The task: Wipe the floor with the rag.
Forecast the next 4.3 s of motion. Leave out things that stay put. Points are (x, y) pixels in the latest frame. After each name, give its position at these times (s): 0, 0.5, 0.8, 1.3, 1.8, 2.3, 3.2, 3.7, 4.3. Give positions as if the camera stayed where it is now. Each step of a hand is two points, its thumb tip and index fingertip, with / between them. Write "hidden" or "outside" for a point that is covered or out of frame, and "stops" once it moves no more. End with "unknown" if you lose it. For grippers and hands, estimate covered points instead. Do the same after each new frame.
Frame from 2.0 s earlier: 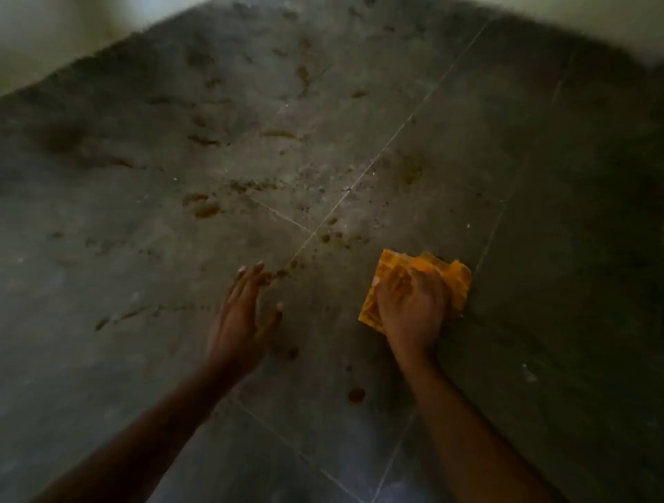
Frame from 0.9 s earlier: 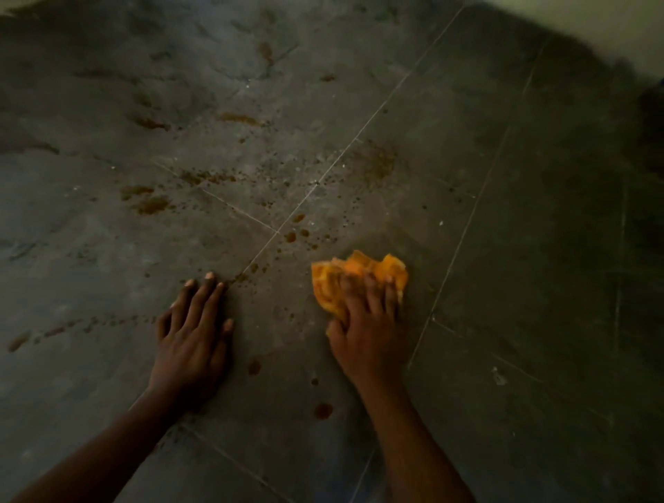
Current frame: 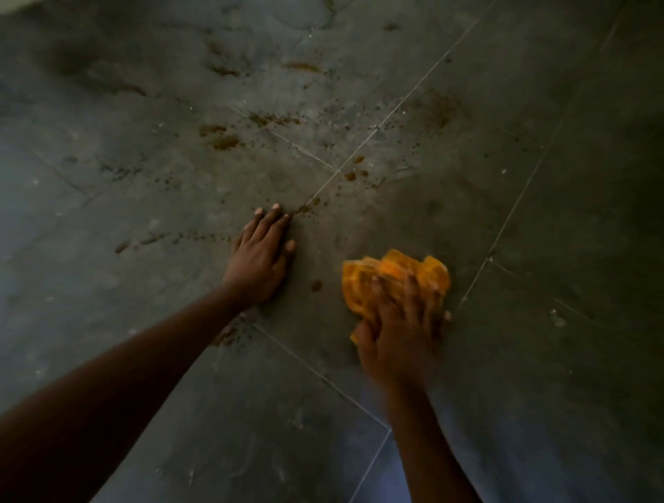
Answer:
orange rag: (395, 289) (322, 340) (257, 311) (202, 327) (198, 298) (179, 284) (137, 200) (112, 154) (33, 151)
left hand: (293, 242)/(285, 214) (207, 385)/(173, 312) (163, 423)/(142, 335) (129, 354)/(111, 304) (102, 269)/(64, 250) (66, 272)/(40, 253) outside outside outside
right hand: (363, 325)/(376, 283) (287, 386)/(308, 331) (226, 347)/(236, 306) (181, 373)/(178, 328) (183, 356)/(172, 308) (181, 340)/(159, 292) (117, 236)/(128, 202) (82, 180)/(101, 152) (13, 183)/(9, 152)

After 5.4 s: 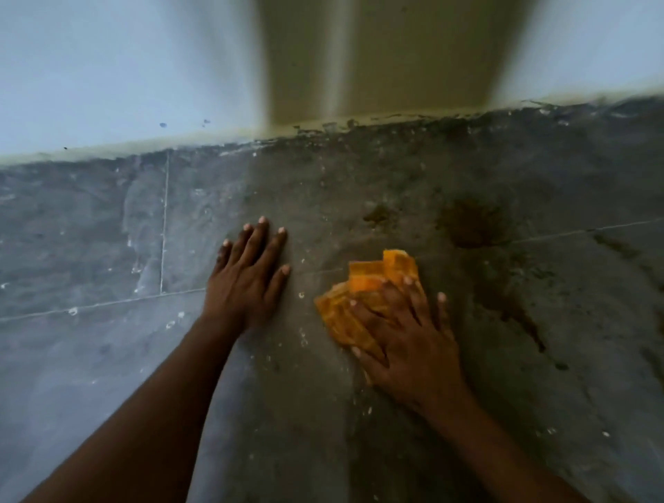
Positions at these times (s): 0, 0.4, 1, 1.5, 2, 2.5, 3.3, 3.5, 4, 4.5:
orange rag: (371, 302) (341, 249) (388, 171) (400, 152) (429, 139) (446, 135) (499, 203) (486, 255) (556, 309) (585, 310)
left hand: (283, 265)/(276, 226) (278, 249)/(259, 215) (279, 250)/(259, 215) (334, 206)/(312, 170) (335, 208)/(324, 177) (336, 209)/(326, 182) (367, 246)/(353, 218) (420, 316)/(395, 274) (436, 334)/(420, 295) (434, 332)/(419, 293)
right hand: (356, 345)/(359, 298) (325, 279)/(326, 242) (358, 176)/(382, 160) (369, 154)/(388, 136) (393, 150)/(416, 130) (414, 146)/(432, 131) (460, 210)/(481, 193) (469, 282)/(476, 246) (527, 327)/(537, 296) (553, 329)/(562, 300)

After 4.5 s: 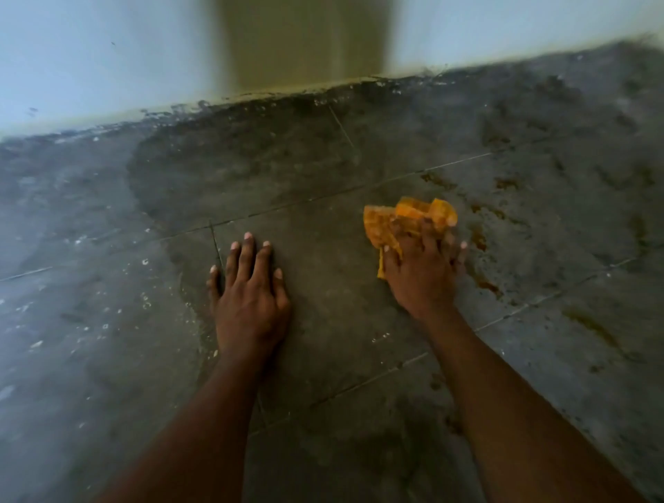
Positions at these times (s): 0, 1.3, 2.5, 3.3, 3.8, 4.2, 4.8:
orange rag: (410, 230) (505, 319) (479, 350) (559, 412) outside outside outside
left hand: (276, 269)/(262, 238) (356, 349)/(334, 307) (354, 347)/(334, 306) (353, 348)/(337, 308) outside/(425, 455) outside/(428, 450) (450, 495)/(438, 435)
right hand: (387, 251)/(395, 228) (475, 339)/(492, 304) (435, 370)/(457, 337) (507, 415)/(543, 388) outside/(579, 478) outside outside

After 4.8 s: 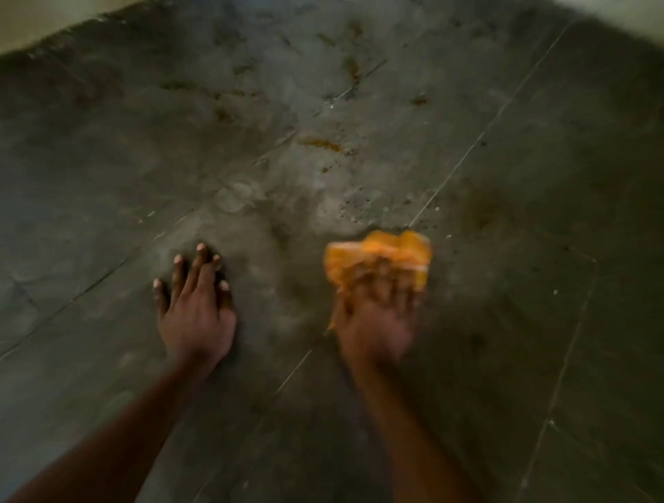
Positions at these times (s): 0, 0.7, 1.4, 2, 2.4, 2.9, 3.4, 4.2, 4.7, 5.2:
orange rag: (378, 270) (454, 265) (460, 200) (480, 236) (516, 246) (526, 246) (518, 262) (399, 176) (336, 156) (298, 143)
left hand: (220, 285)/(213, 259) (270, 221)/(258, 201) (266, 220)/(260, 201) (268, 220)/(258, 205) (386, 235)/(366, 205) (419, 241)/(401, 210) (420, 242)/(406, 214) (249, 190)/(231, 168) (220, 166)/(204, 142) (208, 164)/(182, 146)
right hand: (344, 291)/(360, 267) (438, 288)/(447, 261) (428, 213)/(443, 193) (463, 262)/(467, 238) (494, 265)/(504, 244) (507, 269)/(507, 247) (497, 288)/(499, 262) (371, 195)/(385, 177) (315, 180)/(322, 168) (272, 164)/(280, 146)

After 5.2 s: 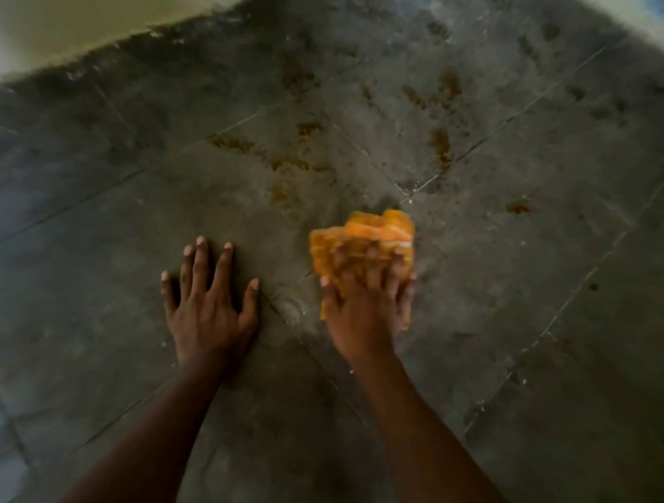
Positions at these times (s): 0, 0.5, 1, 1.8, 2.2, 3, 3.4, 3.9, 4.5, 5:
orange rag: (364, 258) (351, 227) (337, 209) (334, 246) (245, 200) (263, 130) (247, 139) (223, 103) (174, 65) (147, 51)
left hand: (253, 282)/(225, 245) (247, 283)/(222, 244) (242, 285)/(214, 245) (153, 214)/(133, 186) (154, 215)/(136, 187) (152, 219)/(138, 187) (144, 216)/(132, 190) (128, 140)/(112, 123) stops
right hand: (329, 283)/(342, 253) (311, 244)/(329, 219) (290, 216)/(320, 186) (303, 276)/(319, 234) (223, 233)/(228, 193) (226, 147)/(248, 120) (209, 151)/(230, 129) (192, 121)/(202, 92) (155, 88)/(155, 60) (132, 81)/(127, 51)

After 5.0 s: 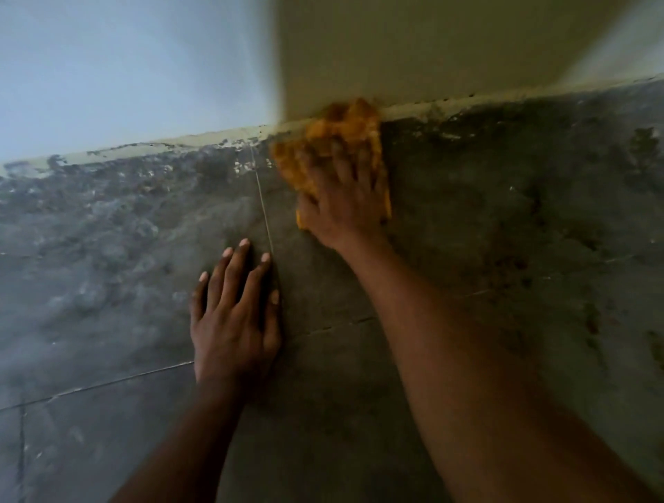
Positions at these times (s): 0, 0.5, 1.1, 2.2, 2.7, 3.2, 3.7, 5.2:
orange rag: (334, 162) (388, 159) (487, 253) (556, 458) (589, 439) outside outside outside
left hand: (272, 297)/(261, 256) (274, 296)/(263, 259) (377, 366)/(356, 301) (449, 483)/(440, 422) (454, 489)/(445, 426) outside/(457, 462) outside outside
right hand: (303, 196)/(311, 151) (351, 184)/(372, 146) (445, 266)/(475, 231) (507, 476)/(533, 429) (540, 455)/(563, 408) outside outside outside

